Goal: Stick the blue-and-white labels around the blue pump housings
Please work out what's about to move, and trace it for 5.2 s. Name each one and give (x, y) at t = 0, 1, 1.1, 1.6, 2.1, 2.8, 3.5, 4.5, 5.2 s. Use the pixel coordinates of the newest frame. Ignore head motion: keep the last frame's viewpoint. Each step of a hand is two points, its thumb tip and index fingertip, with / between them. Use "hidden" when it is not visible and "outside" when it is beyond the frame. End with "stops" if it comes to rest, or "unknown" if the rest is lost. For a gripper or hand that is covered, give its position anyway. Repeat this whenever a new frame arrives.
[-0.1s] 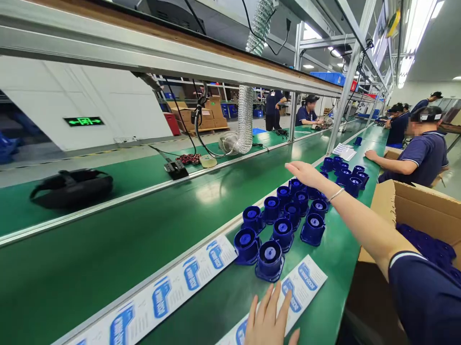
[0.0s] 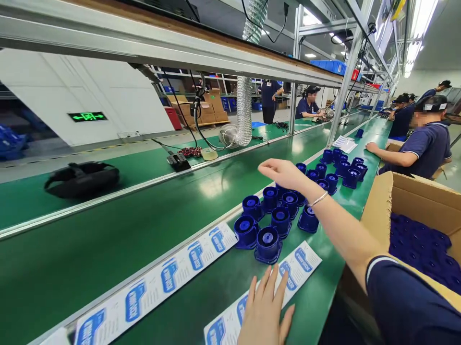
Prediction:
strip of blue-and-white labels: (263, 297) (265, 317) (265, 319) (267, 327) (269, 336) outside outside outside (256, 342)
left hand: (285, 304)/(289, 276) outside/(228, 335) outside/(225, 344) outside outside outside outside outside outside
right hand: (260, 171)/(260, 175) (275, 319)/(269, 280) (274, 327)/(266, 289) (271, 340)/(260, 298) (271, 337)/(273, 304) outside outside outside outside

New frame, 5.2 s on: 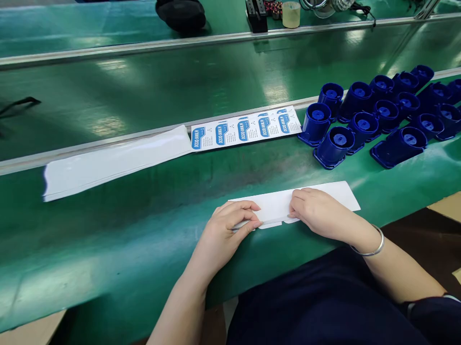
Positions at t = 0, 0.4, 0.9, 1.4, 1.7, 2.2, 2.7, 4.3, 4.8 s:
strip of blue-and-white labels: (292, 205) (274, 202) (271, 203) (270, 203) (270, 202) (271, 200) (271, 200) (286, 204) (280, 205)
left hand: (260, 218)/(257, 226) (244, 216)/(244, 223) (241, 215)/(241, 222) (242, 214)/(242, 221) (242, 215)/(241, 221) (240, 216)/(239, 219) (243, 216)/(241, 219) (244, 213)/(229, 218) (250, 213)/(230, 218)
right hand: (290, 213)/(296, 217) (297, 215)/(301, 213) (297, 205)/(305, 210) (312, 203)/(320, 208) (315, 202)/(321, 201) (320, 197)/(327, 201) (323, 194)/(329, 201) unknown

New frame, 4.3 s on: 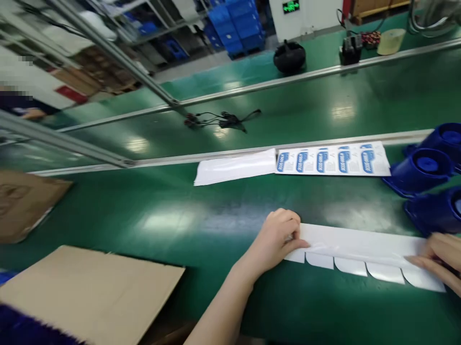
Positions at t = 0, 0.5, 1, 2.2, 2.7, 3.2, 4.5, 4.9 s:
strip of blue-and-white labels: (360, 255) (350, 253) (368, 246) (348, 257) (314, 202) (302, 182) (314, 197) (314, 197)
blue pump housing: (437, 211) (437, 211) (437, 211) (437, 211) (448, 198) (448, 203) (298, 196) (309, 204)
single blue-and-white label: hidden hidden hidden (319, 255) outside outside (402, 204) (404, 202)
left hand: (310, 243)/(297, 243) (315, 245)/(297, 242) (307, 264)/(301, 210) unknown

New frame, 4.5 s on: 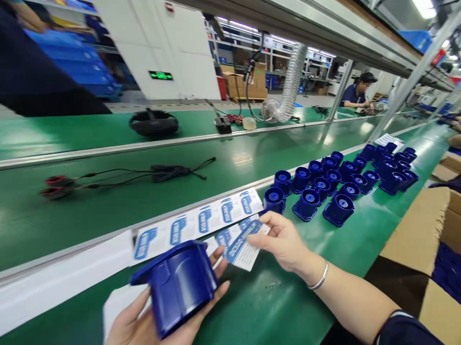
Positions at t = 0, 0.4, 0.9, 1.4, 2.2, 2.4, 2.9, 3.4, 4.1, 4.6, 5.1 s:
blue pump housing: (180, 286) (199, 286) (218, 272) (223, 274) (227, 273) (227, 273) (227, 273) (226, 273) (226, 274) (226, 273) (225, 278)
single blue-and-white label: (246, 243) (248, 241) (250, 257) (243, 274) (244, 272) (245, 272) (244, 272) (244, 272) (243, 273) (244, 272) (242, 276)
left hand: (164, 288)/(182, 257) (184, 280)/(199, 258) (199, 272)/(215, 252) (216, 276)/(218, 252) (218, 277)/(209, 251) (218, 278)/(209, 250) (218, 277)/(209, 252) (219, 278)/(210, 252) (218, 277)/(210, 252) (229, 282)/(212, 254) (221, 276)/(208, 254)
right hand: (247, 244)/(256, 231) (247, 243)/(249, 221) (242, 263)/(255, 250) (232, 286)/(249, 268) (232, 279)/(249, 266) (232, 280)/(248, 265) (232, 280)/(249, 266) (232, 280)/(250, 265) (232, 280)/(248, 267) (232, 278)/(248, 266) (229, 285)/(246, 271)

